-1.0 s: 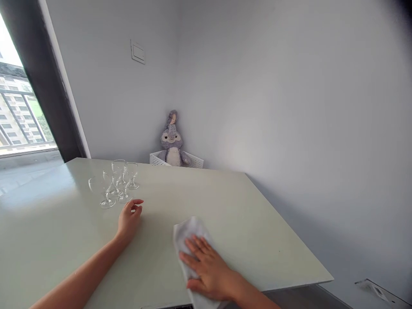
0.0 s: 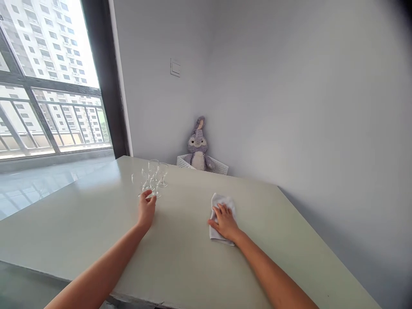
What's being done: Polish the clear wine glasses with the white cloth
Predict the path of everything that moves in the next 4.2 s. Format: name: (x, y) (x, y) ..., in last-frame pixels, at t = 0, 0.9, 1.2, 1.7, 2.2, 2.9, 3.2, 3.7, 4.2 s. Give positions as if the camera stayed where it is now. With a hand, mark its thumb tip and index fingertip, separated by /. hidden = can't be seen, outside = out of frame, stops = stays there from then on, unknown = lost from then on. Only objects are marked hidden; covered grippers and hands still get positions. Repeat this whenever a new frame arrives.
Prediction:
white cloth: (222, 217) (224, 224) (222, 221) (203, 229) (211, 235) (214, 238) (216, 233) (221, 209) (212, 209)
clear wine glass: (149, 187) (186, 191) (192, 202) (196, 206) (208, 212) (209, 217) (211, 217) (206, 216) (205, 217)
left hand: (155, 195)/(151, 191) (189, 197)/(182, 186) (192, 207)/(188, 194) (193, 213)/(196, 199) (203, 218)/(205, 205) (205, 221)/(202, 215) (207, 220)/(204, 216) (204, 214)/(203, 227) (201, 220)/(196, 225)
right hand: (210, 221)/(213, 209) (233, 209)/(224, 213) (232, 205)/(234, 215) (203, 222)/(200, 208) (213, 214)/(208, 211) (212, 229)/(208, 219) (215, 225)/(213, 221) (226, 216)/(218, 210) (207, 224)/(200, 217)

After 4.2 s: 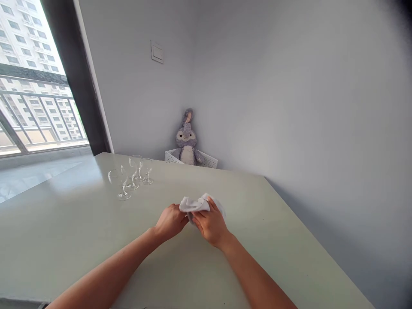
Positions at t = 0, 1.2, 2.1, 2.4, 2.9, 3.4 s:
white cloth: (198, 205) (207, 220) (195, 229) (200, 220) (196, 226) (185, 241)
clear wine glass: (192, 214) (202, 203) (186, 209) (181, 200) (183, 200) (174, 193)
left hand: (188, 217)/(183, 223) (192, 214)/(197, 200) (190, 205)/(190, 196) (180, 195)/(183, 193) (179, 194)/(186, 195) (179, 196)/(171, 185)
right hand: (194, 222)/(186, 215) (205, 207)/(198, 207) (192, 222)/(193, 221) (200, 216)/(198, 216) (197, 219)/(197, 217) (189, 228)/(190, 230)

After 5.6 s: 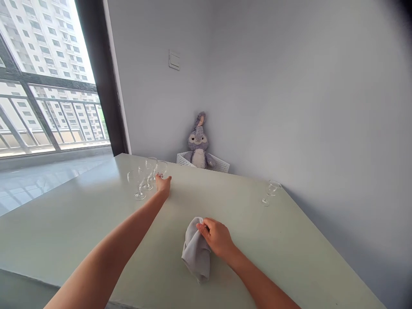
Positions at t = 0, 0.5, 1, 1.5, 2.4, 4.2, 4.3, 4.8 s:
white cloth: (196, 248) (214, 216) (211, 223) (215, 219) (212, 226) hidden (225, 208) (213, 215)
clear wine glass: (161, 173) (184, 181) (203, 204) (209, 211) (210, 218) (216, 210) (215, 209) (215, 202)
left hand: (172, 176)/(163, 171) (187, 188)/(184, 186) (203, 207)/(201, 196) (204, 213)/(206, 204) (208, 219)/(205, 219) (207, 216)/(212, 203) (207, 215)/(210, 201) (205, 219)/(208, 197)
right hand: (199, 224)/(205, 234) (226, 213)/(227, 207) (221, 212)/(216, 200) (213, 223)/(208, 215) (215, 228)/(209, 221) unknown

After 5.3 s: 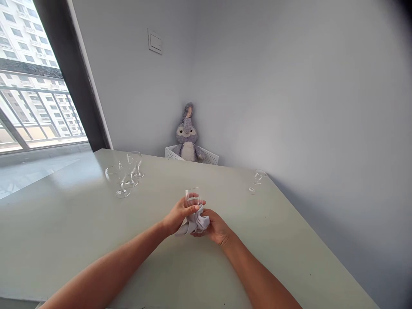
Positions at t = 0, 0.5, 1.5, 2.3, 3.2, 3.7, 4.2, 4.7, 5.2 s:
white cloth: (194, 223) (210, 200) (194, 217) (185, 229) (185, 229) (183, 230) (202, 240) (198, 251) (200, 228)
clear wine glass: (193, 203) (182, 198) (184, 198) (215, 189) (244, 180) stops
clear wine glass: (117, 179) (117, 179) (117, 179) (117, 179) (117, 179) (117, 179) (117, 179) (116, 178) (173, 185)
left hand: (198, 205)/(199, 195) (186, 190)/(185, 190) (194, 203)/(187, 189) (203, 216)/(197, 193) (197, 207)/(195, 198) (153, 182)/(148, 180) unknown
right hand: (199, 215)/(195, 215) (211, 207)/(205, 203) (200, 204)/(190, 210) (213, 197)/(210, 196) (241, 188)/(241, 188) (189, 210)/(193, 204) (232, 222)/(226, 221) (198, 234)/(197, 225) (211, 205)/(210, 202)

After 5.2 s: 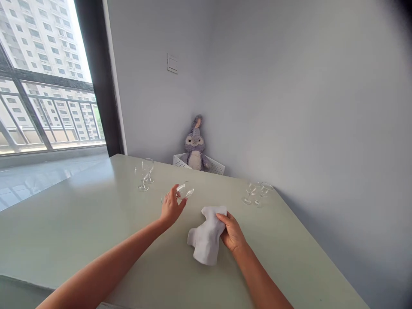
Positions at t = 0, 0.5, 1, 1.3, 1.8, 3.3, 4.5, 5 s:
white cloth: (207, 235) (197, 238) (205, 235) (209, 242) (207, 238) (211, 212) (204, 245) (197, 221)
clear wine glass: (183, 192) (199, 206) (208, 213) (206, 224) (206, 217) (205, 222) (200, 213) (188, 203)
left hand: (184, 198)/(179, 187) (196, 212)/(196, 199) (198, 214)/(207, 208) (200, 227)/(198, 230) (199, 220)/(200, 219) (200, 233)/(196, 235) (204, 220)/(205, 208) (194, 204)/(194, 209)
right hand: (218, 214)/(217, 212) (206, 224)/(205, 206) (209, 221)/(205, 215) (210, 237)/(205, 232) (210, 230)/(206, 222) (208, 223)/(202, 222) (205, 225)/(200, 231) (204, 235)/(198, 229)

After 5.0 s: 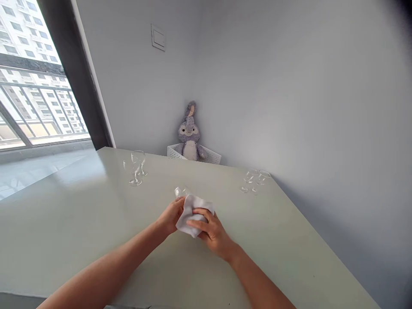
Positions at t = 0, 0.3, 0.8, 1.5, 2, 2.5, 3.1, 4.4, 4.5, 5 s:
white cloth: (193, 215) (201, 229) (196, 241) (196, 239) (196, 239) (196, 239) (190, 234) (206, 225) (210, 227) (212, 228)
clear wine glass: (183, 197) (187, 202) (185, 199) (214, 186) (237, 180) stops
clear wine glass: (131, 172) (131, 172) (131, 172) (131, 172) (131, 172) (131, 172) (131, 170) (201, 204) (202, 205) (205, 206)
left hand: (189, 197)/(190, 202) (190, 198)/(195, 203) (193, 203)/(181, 190) (198, 211)/(190, 192) (194, 207)/(191, 194) (184, 197)/(182, 191) (143, 172)/(127, 169) (193, 205)/(199, 197) (194, 205)/(197, 200) (196, 209)/(197, 207)
right hand: (201, 228)/(195, 222) (209, 212)/(201, 212) (197, 219)/(189, 228) (213, 195)/(211, 195) (232, 183)/(232, 189) (231, 190)/(229, 192) (195, 216)/(197, 217) (203, 209)/(200, 206) (206, 210)/(202, 206) (207, 215)/(205, 212)

